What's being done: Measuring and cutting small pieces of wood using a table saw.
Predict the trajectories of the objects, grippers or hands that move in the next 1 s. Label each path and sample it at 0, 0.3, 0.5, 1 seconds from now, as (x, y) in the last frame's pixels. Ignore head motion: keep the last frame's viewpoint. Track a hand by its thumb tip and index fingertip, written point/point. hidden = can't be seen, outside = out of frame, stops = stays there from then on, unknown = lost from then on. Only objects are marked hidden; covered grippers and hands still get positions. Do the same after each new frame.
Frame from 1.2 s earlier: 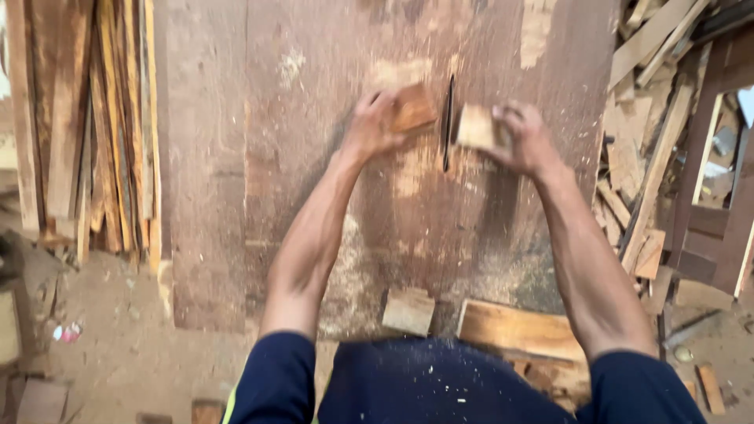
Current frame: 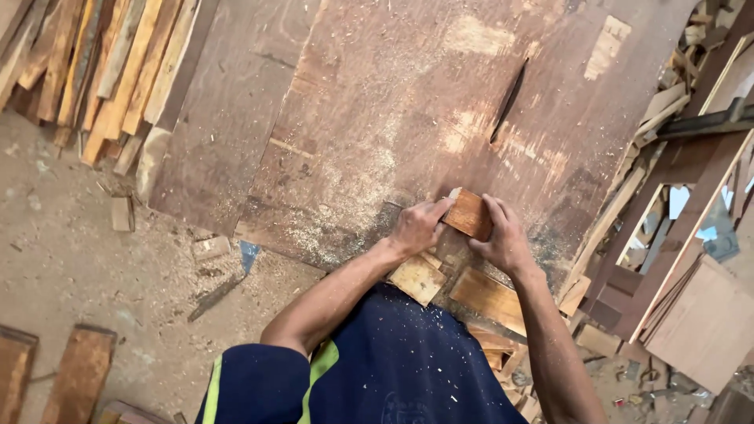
reddish-brown wood block: (468, 213) (468, 214) (473, 220) (461, 176)
left hand: (439, 219)/(451, 199) (452, 226)/(463, 197) (455, 232)/(477, 208) (441, 194)/(463, 166)
right hand: (473, 242)/(486, 194) (472, 243)/(485, 193) (467, 246)/(490, 196) (443, 300)/(445, 259)

